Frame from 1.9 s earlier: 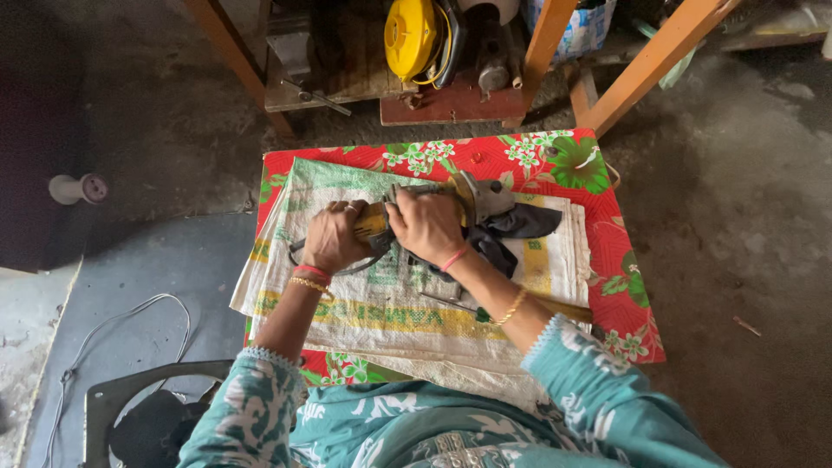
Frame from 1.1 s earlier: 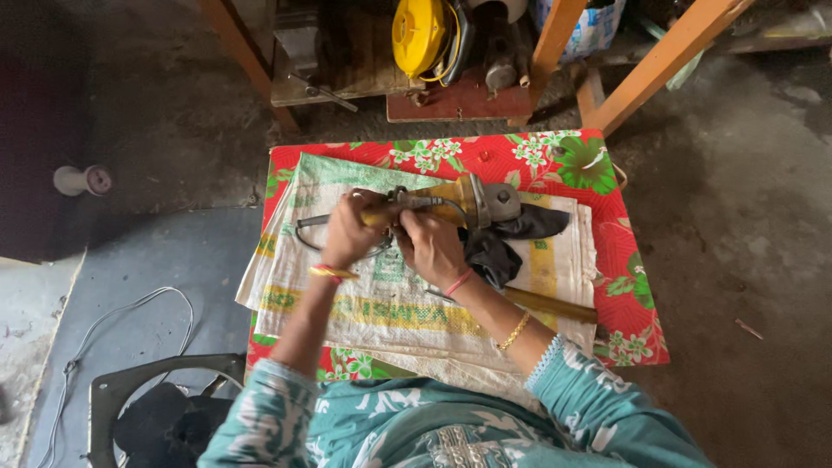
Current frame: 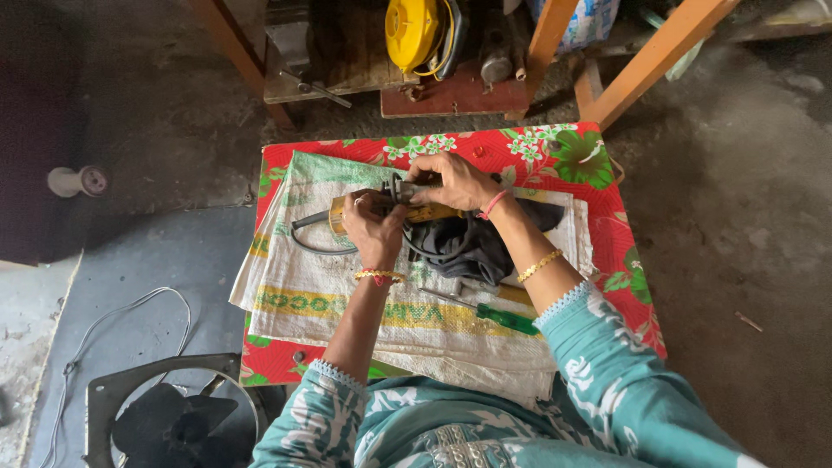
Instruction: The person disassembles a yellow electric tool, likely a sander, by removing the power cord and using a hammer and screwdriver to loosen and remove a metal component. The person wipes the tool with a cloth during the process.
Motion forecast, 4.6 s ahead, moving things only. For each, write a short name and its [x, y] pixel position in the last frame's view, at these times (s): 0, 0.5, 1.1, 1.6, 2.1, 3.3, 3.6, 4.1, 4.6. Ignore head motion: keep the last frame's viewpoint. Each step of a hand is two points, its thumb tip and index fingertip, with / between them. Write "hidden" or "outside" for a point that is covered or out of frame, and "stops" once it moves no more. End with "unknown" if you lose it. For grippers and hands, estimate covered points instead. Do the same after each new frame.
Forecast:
black power cord with plug: [397, 195] [398, 193] [428, 189] [426, 189] [412, 193] [408, 190] [408, 192] [399, 195] [373, 197]
left hand: [400, 208]/[355, 194] [399, 202]/[390, 199] [418, 186]/[409, 185] [428, 200]/[401, 182] [405, 192]/[391, 185] [413, 209]/[404, 174] [425, 212]/[406, 174] [364, 179]/[362, 170] [333, 223]/[318, 223]
right hand: [413, 203]/[414, 182] [418, 185]/[422, 170] [448, 190]/[454, 178] [433, 192]/[440, 181] [418, 194]/[418, 186] [415, 192]/[426, 175] [420, 191]/[421, 179] [411, 189]/[424, 173] [408, 228]/[397, 156]

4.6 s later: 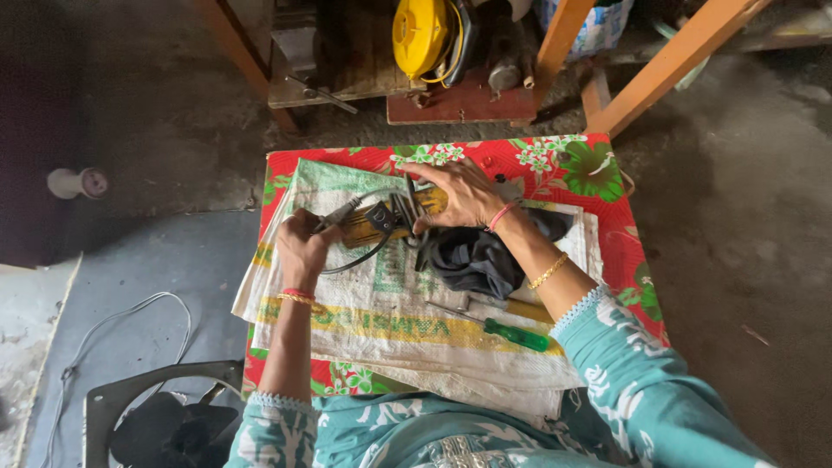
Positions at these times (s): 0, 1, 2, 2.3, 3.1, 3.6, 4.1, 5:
yellow angle grinder: [419, 208] [417, 209] [414, 206] [420, 206] [428, 217] [436, 226] [431, 223] [426, 225]
black power cord with plug: [377, 203] [359, 198] [407, 194] [418, 200] [412, 207] [376, 191] [442, 199] [410, 198]
left hand: [336, 229]/[321, 229] [314, 197]/[297, 205] [428, 206]/[361, 162] [410, 245]/[388, 188] [410, 249]/[389, 193] [411, 253]/[405, 187] [444, 257]/[445, 188] [426, 272]/[408, 199]
right hand: [413, 236]/[403, 163] [384, 230]/[396, 184] [398, 158]/[405, 170] [395, 167]/[403, 178] [414, 170]/[414, 193] [378, 195]/[386, 227] [434, 181]/[440, 189] [402, 196]/[404, 200]

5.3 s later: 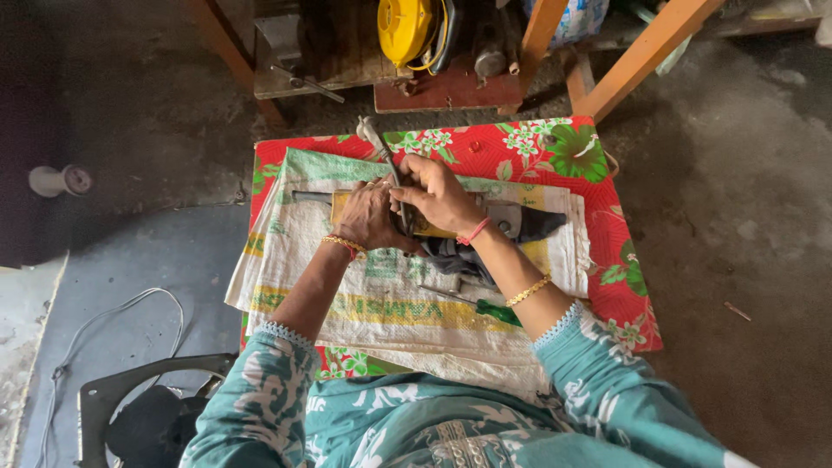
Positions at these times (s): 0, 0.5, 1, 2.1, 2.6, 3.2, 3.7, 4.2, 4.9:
black power cord with plug: [400, 189] [401, 192] [395, 205] [394, 210] [401, 209] [399, 213] stops
left hand: [419, 255]/[407, 189] [413, 247]/[396, 205] [402, 202]/[404, 185] [389, 187]/[382, 188] [378, 212]/[389, 186] [375, 257]/[365, 209] [382, 260]/[363, 207] [380, 278]/[364, 198] [398, 178]/[403, 175]
right hand: [390, 193]/[399, 187] [382, 174]/[390, 175] [397, 207]/[396, 168] [389, 241]/[412, 222] [407, 246]/[423, 234] [409, 243]/[426, 232] [406, 251]/[424, 246] [395, 228]/[421, 164] [409, 260]/[423, 197]

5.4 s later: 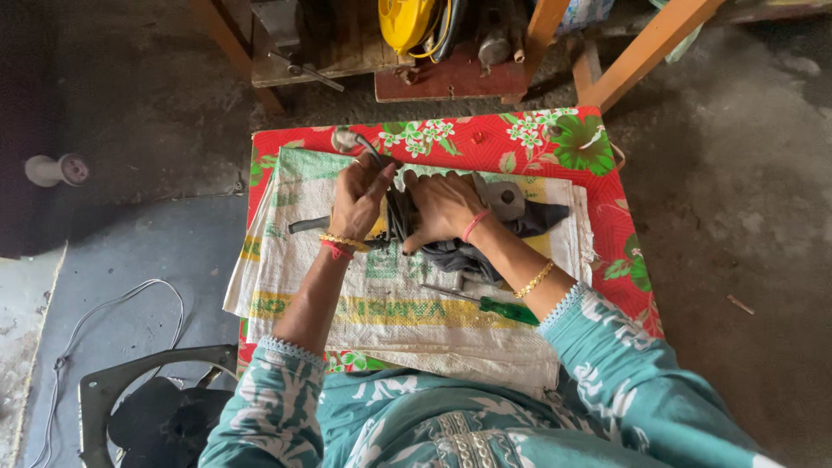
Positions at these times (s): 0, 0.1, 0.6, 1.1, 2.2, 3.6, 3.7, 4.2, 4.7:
yellow angle grinder: [421, 209] [420, 212] [422, 217] [421, 227] [422, 230] [423, 202] stops
black power cord with plug: [394, 205] [396, 206] [398, 212] [396, 225] [402, 224] [411, 197] stops
left hand: [392, 168]/[392, 166] [397, 170]/[392, 170] [408, 161]/[403, 170] [398, 179]/[404, 180] [379, 255]/[374, 217] [387, 208]/[378, 188] [392, 189]/[384, 179] [393, 179]/[383, 179] [396, 189]/[381, 179]
right hand: [411, 252]/[420, 192] [411, 250]/[421, 192] [405, 253]/[419, 196] [395, 266]/[418, 214] [418, 248]/[397, 188] [425, 169]/[427, 147] [424, 172]/[438, 148] [416, 192]/[412, 155] [409, 201]/[413, 165]

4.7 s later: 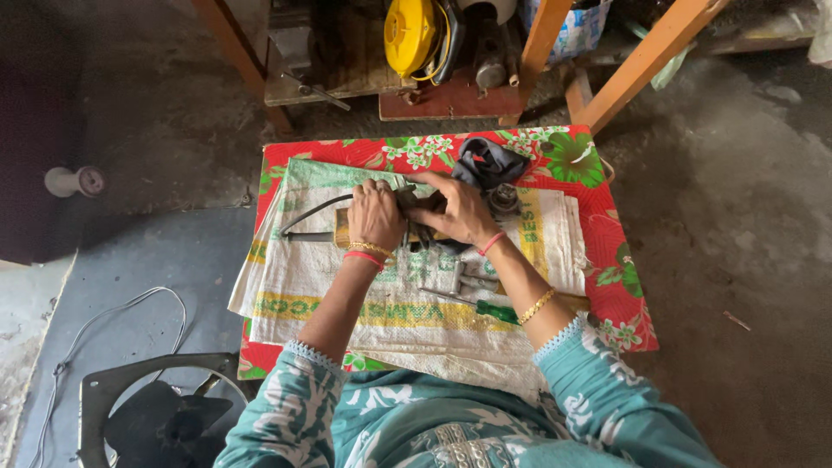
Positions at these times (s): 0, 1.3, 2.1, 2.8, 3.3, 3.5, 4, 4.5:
black power cord with plug: [412, 208] [402, 218] [390, 226] [387, 226] stops
left hand: [397, 204]/[383, 194] [381, 206]/[387, 201] [366, 188]/[353, 190] [377, 205]/[351, 204] [374, 203]/[361, 200] [367, 207]/[351, 208] [365, 197]/[351, 198] [360, 218]/[353, 196]
right hand: [410, 214]/[414, 180] [403, 208]/[410, 193] [380, 221]/[383, 211] [371, 231]/[369, 200] [371, 233]/[375, 204] [368, 234]/[378, 207] [366, 224]/[377, 201] [366, 222]/[380, 205]

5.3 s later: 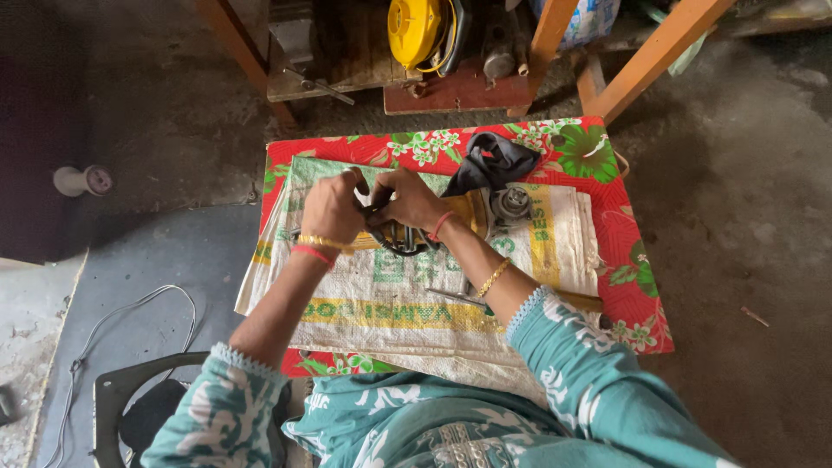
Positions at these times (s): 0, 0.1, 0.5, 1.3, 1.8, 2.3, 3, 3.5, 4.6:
yellow angle grinder: [434, 218] [435, 219] [434, 219] [430, 219] [426, 212] [367, 199] [371, 185] [379, 197] [382, 209]
black power cord with plug: [387, 221] [387, 223] [386, 224] [321, 224] stops
dark grey cloth: [495, 160] [495, 160] [495, 160] [495, 160] [495, 160] [475, 183] [490, 206] [503, 208] [495, 170]
left hand: [372, 208]/[361, 192] [369, 212]/[359, 199] [369, 232]/[353, 199] [452, 260]/[422, 200] [437, 230]/[441, 212] [396, 210]/[374, 177] [405, 194]/[388, 167] [411, 206]/[395, 173] [414, 218]/[399, 169]
right hand: [371, 222]/[377, 204] [370, 222]/[377, 208] [369, 215]/[378, 204] [520, 157]/[517, 155] [542, 164]/[513, 165] [449, 208]/[463, 169] [497, 194]/[509, 187] [445, 220]/[443, 217] [490, 172]/[502, 148]

